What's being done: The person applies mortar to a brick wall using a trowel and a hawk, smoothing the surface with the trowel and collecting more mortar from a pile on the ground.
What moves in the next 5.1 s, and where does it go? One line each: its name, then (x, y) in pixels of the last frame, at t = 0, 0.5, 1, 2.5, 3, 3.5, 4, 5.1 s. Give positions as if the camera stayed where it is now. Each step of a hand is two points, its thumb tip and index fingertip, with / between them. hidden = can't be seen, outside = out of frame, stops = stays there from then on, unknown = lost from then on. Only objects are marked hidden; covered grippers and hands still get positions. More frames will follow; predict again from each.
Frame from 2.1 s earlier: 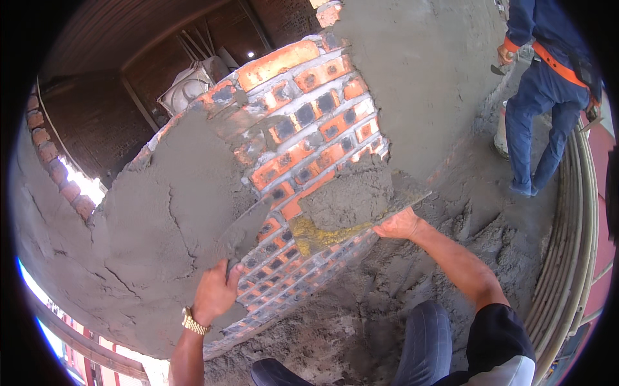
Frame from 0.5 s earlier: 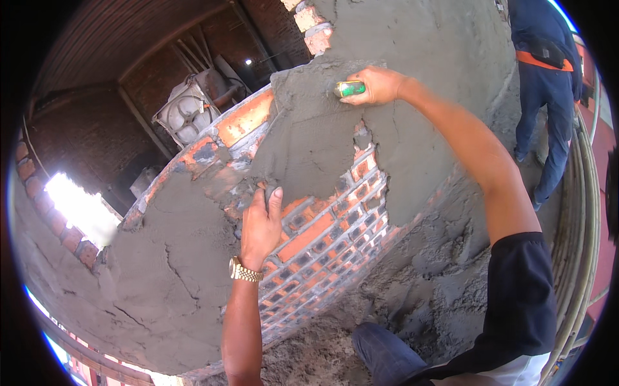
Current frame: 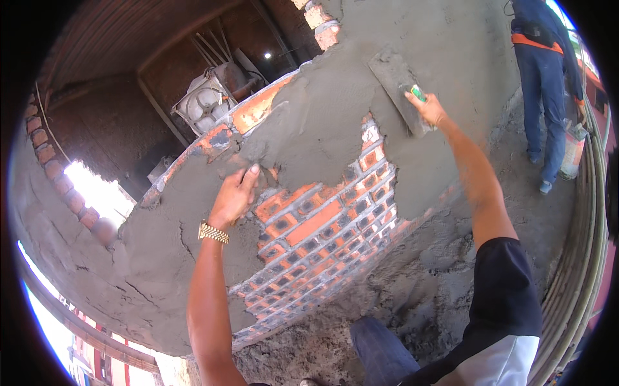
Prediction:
rectangular plastering float with green and yellow handle: (402, 94) (418, 281) (423, 257) (443, 360) (401, 288) (290, 196) (262, 159) (317, 119)
pointed steel trowel: (253, 152) (308, 66) (334, 240) (427, 349) (352, 291) (221, 273) (198, 235) (184, 188)
left hand: (258, 165)/(257, 188) (298, 67)/(283, 95) (319, 259)/(310, 275) (424, 349)/(412, 346) (332, 317)/(317, 315) (226, 301)/(218, 302) (205, 263)/(199, 266) (183, 193)/(183, 206)
right hand: (410, 94)/(422, 108) (418, 283)/(421, 298) (429, 271)/(428, 282) (445, 371)/(444, 363) (410, 302)/(403, 289) (303, 221)/(304, 206) (280, 179)/(287, 160) (309, 111)/(335, 108)

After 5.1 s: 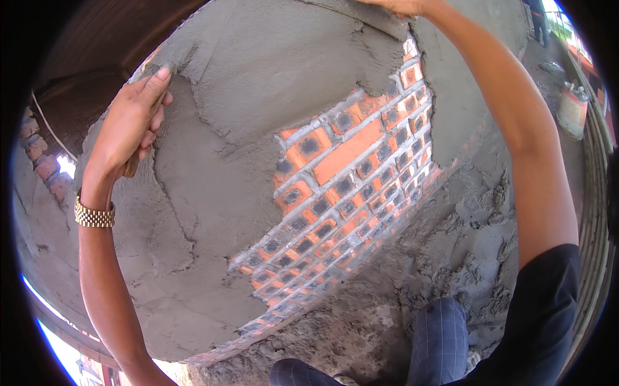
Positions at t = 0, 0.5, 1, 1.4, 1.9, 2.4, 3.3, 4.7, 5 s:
rectangular plastering float with green and yellow handle: (360, 12) (450, 101) (419, 258) (425, 254) (432, 258) (459, 263) (506, 330) (439, 200) (403, 122)
pointed steel trowel: (170, 66) (155, 27) outside (154, 57) outside (94, 110) (488, 294) (331, 223) (350, 175)
left hand: (167, 66)/(163, 105) (120, 58)/(122, 106) outside (119, 70)/(113, 115) outside (95, 168)/(80, 170) (480, 306)/(468, 300) (331, 265)/(313, 268) (356, 217)/(339, 224)
right hand: outside/(379, 4) (445, 89)/(449, 111) (424, 263)/(432, 269) (429, 257)/(438, 262) (436, 268)/(444, 272) (467, 272)/(467, 279) (492, 337)/(494, 343) (447, 205)/(449, 194) (410, 146)/(413, 129)

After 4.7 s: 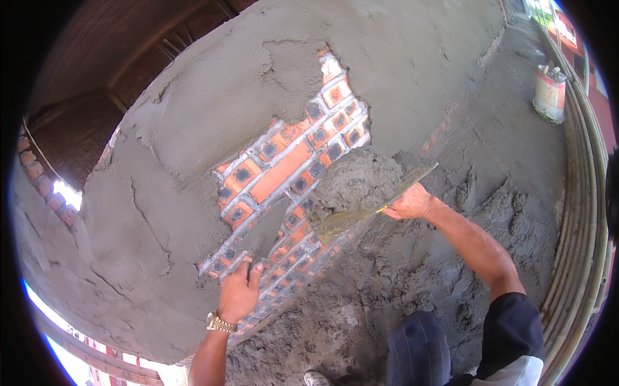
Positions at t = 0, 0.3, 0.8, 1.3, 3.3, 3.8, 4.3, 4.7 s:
rectangular plastering float with green and yellow handle: (377, 205) (340, 135) (332, 107) (326, 65) (385, 331) (401, 333) (372, 296) (311, 257)
pointed steel trowel: (264, 232) (283, 191) (280, 158) (279, 118) (443, 299) (428, 331) (386, 291) (377, 140)
left hand: (262, 264)/(254, 267) (287, 226)/(277, 232) (284, 189)/(277, 200) (287, 143)/(279, 160) (382, 327)/(383, 321) (398, 331)/(403, 325) (374, 299)/(375, 283) (308, 268)/(303, 255)
right hand: (386, 209)/(388, 197) (347, 156)/(351, 140) (347, 122)/(353, 110) (343, 78)/(351, 68) (454, 308)/(466, 305) (436, 342)/(444, 342) (408, 301)/(421, 290) (433, 203)/(454, 196)

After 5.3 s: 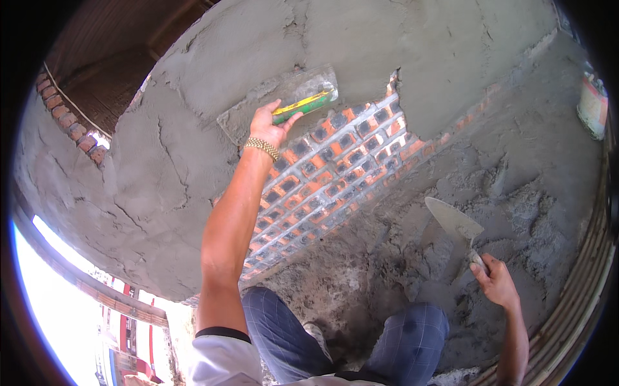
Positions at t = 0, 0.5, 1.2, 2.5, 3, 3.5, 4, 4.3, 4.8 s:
rectangular plastering float with green and yellow handle: (282, 104) (290, 31) (493, 73) (388, 297) (394, 283) (385, 231) (398, 199) (395, 150) (398, 107)
pointed steel trowel: (458, 226) (467, 239) (526, 251) (452, 288) (410, 280) (478, 149) (522, 296) (489, 319) (474, 319)
left hand: (277, 99)/(281, 101) (282, 21)/(284, 24) (492, 114)/(481, 97) (384, 295)/(392, 291) (390, 283)/(397, 269) (376, 243)/(379, 229) (394, 203)/(395, 195) (397, 146)/(399, 147) (398, 101)/(400, 103)
right hand: (473, 265)/(483, 271) (476, 279)/(484, 288) (514, 293)/(499, 299) (451, 313)/(457, 318) (425, 288)/(440, 289) (502, 205)/(516, 212) (513, 329)/(515, 345) (481, 346)/(480, 363) (465, 350)/(462, 366)

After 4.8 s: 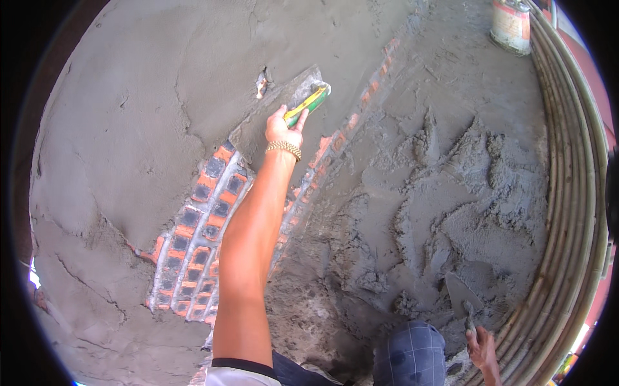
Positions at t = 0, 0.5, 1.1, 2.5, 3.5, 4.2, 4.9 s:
rectangular plastering float with green and yellow handle: (284, 112) (260, 69) outside (348, 307) (322, 260) (227, 160) (206, 62)
pointed steel trowel: (464, 297) (472, 295) (486, 273) (372, 307) (438, 255) (444, 295) (443, 295)
left hand: (282, 105)/(286, 106) (260, 57)/(263, 60) outside (345, 310)/(350, 300) (307, 273)/(309, 262) (226, 152)/(231, 152) (198, 42)/(203, 48)
right hand: (469, 331)/(474, 343) (475, 330)/(475, 342) (484, 307)/(483, 314) (384, 317)/(399, 313) (456, 292)/(469, 294) (454, 328)/(463, 332) (453, 334)/(457, 336)

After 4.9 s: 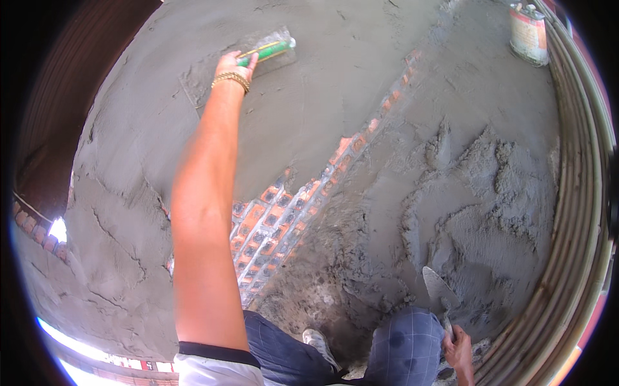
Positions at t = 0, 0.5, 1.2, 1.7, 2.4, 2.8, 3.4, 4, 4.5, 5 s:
rectangular plastering float with green and yellow handle: (242, 66) (296, 180) (362, 310) (357, 297) (309, 221) (293, 194) (248, 108) (359, 240) (345, 193) (309, 136)
pointed steel trowel: (440, 292) (440, 187) (422, 272) (361, 292) (421, 191) (446, 288) (482, 226) (402, 218) (476, 236) (465, 283)
right hand: (446, 332)/(450, 336) (449, 220)/(459, 225) (428, 304)/(438, 300) (379, 307)/(390, 299) (452, 248)/(464, 236) (456, 330)/(467, 331) (482, 259)/(489, 264) (416, 255)/(426, 255) (472, 287)/(477, 295) (459, 319)/(462, 324)

